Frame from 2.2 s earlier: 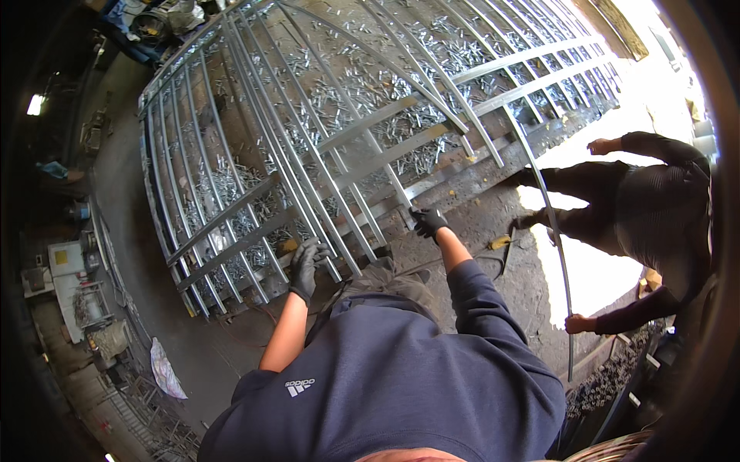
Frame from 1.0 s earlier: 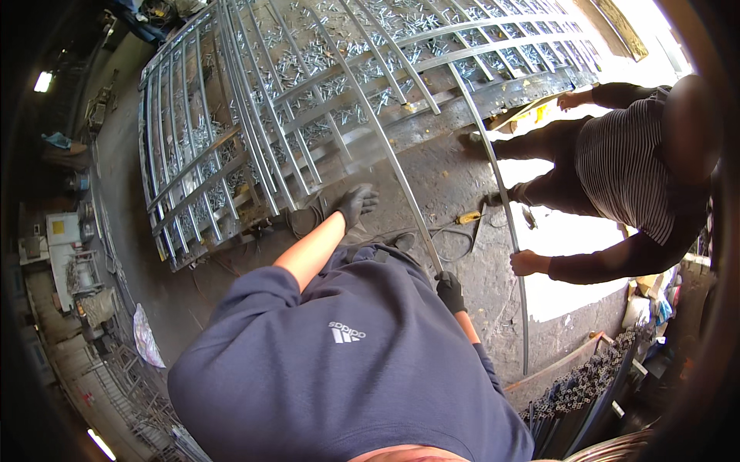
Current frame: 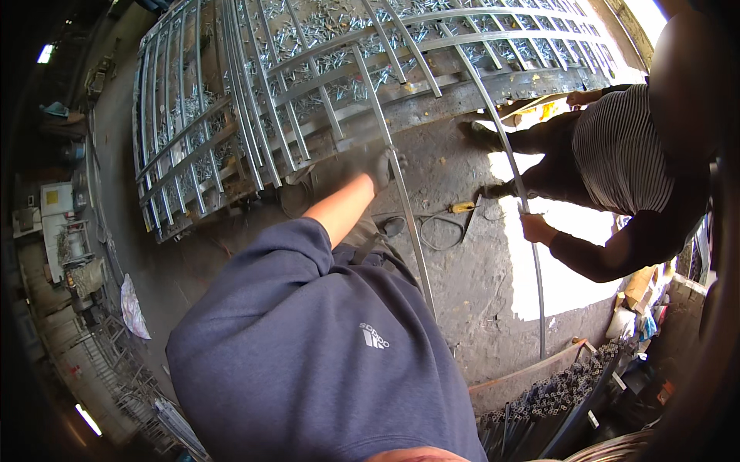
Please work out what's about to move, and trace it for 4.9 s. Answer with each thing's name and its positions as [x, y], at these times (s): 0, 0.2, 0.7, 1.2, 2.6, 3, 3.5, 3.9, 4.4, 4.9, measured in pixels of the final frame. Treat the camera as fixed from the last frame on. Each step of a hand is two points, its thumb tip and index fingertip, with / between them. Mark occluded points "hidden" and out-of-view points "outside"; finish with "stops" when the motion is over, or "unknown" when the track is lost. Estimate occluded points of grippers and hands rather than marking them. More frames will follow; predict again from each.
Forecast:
long square steel tube: [401, 189] [399, 191] [399, 210] [402, 208] [386, 155] [381, 140] [355, 72] [356, 77] [332, 27] [323, 10]
left hand: [393, 148]/[398, 151] [382, 123]/[388, 125] [383, 136]/[387, 141] [383, 135]/[388, 139] [320, 160]/[323, 164] [313, 155]/[317, 158] [293, 166]/[298, 167] [283, 177]/[285, 183] [270, 202]/[273, 206] [267, 224]/[265, 225]
right hand: [437, 339]/[434, 343] [437, 360]/[435, 365] [434, 366]/[430, 373] [441, 356]/[436, 363] [439, 313]/[435, 317] [434, 306]/[431, 308] [403, 180]/[402, 191] [404, 227]/[412, 225] [379, 140]/[380, 148] [386, 152]/[382, 156]

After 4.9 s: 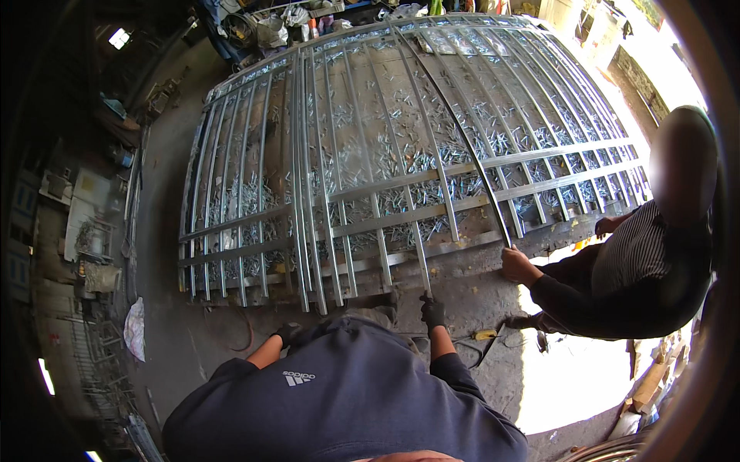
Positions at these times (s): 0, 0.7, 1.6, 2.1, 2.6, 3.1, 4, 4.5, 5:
long square steel tube: [425, 121] [425, 121] [425, 121] [432, 136] [446, 170] [458, 284] [459, 316] [458, 303] [462, 306]
left hand: [303, 334]/[301, 333] [295, 322]/[295, 325] [311, 334]/[310, 330] [307, 327]/[308, 328] [326, 314]/[329, 314] [442, 299]/[446, 304] [453, 275]/[458, 277] [358, 311]/[359, 312] [333, 352]/[334, 341]
right hand: [426, 296]/[422, 298] [428, 294]/[426, 297] [420, 263]/[420, 269] [448, 224]/[454, 223] [461, 263]/[459, 269] [453, 442]/[456, 447] [463, 438]/[459, 439] [467, 410]/[461, 413] [473, 409]/[470, 410]

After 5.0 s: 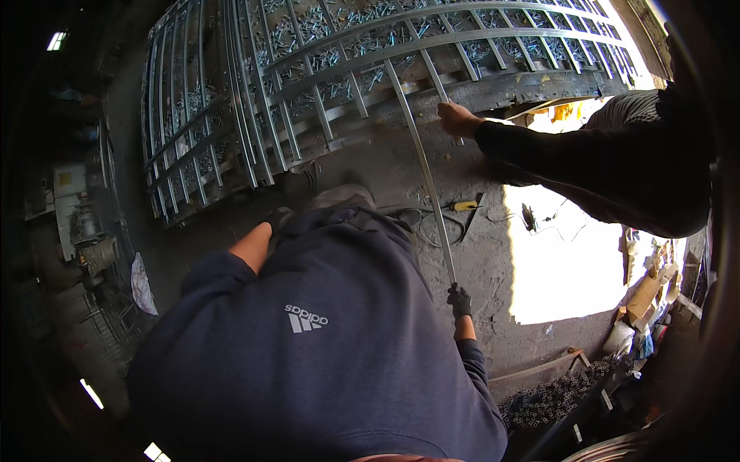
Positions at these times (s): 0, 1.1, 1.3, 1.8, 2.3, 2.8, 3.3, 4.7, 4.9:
long square steel tube: [422, 162] [378, 43] [378, 44] [375, 28] [367, 14] [361, 7] outside outside outside
bundle of steel tubes: [239, 81] [239, 81] [239, 81] [239, 81] [239, 81] [239, 81] [239, 81] [252, 53] [250, 56]
left hand: [294, 229]/[295, 219] [281, 221]/[282, 219] [257, 184]/[260, 187] [260, 196]/[272, 200] [289, 227]/[291, 224] [283, 227]/[285, 225] [272, 250]/[276, 248] [288, 179]/[268, 178] [288, 195]/[266, 192]
right hand: [453, 285]/[450, 286] [415, 146]/[423, 141] [419, 154]/[434, 145] [417, 156]/[433, 157] [420, 151]/[416, 155] [418, 141]/[412, 141] [404, 102]/[406, 107] [259, 120]/[257, 135] [246, 76]/[235, 95]

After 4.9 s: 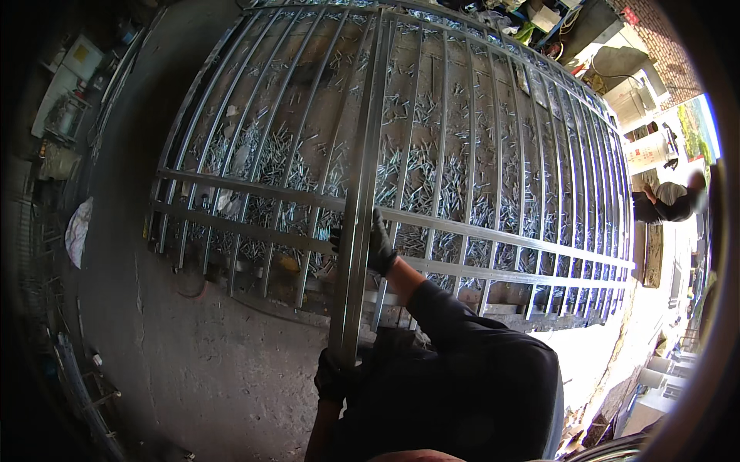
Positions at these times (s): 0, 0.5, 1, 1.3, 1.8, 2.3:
bundle of steel tubes: [367, 162] [382, 233] [182, 296] [168, 406] outside outside
left hand: [359, 366]/[330, 348] [355, 426]/[342, 416] outside outside outside outside
right hand: [374, 216]/[346, 223] [353, 310]/[340, 318] outside/[197, 452] outside outside outside

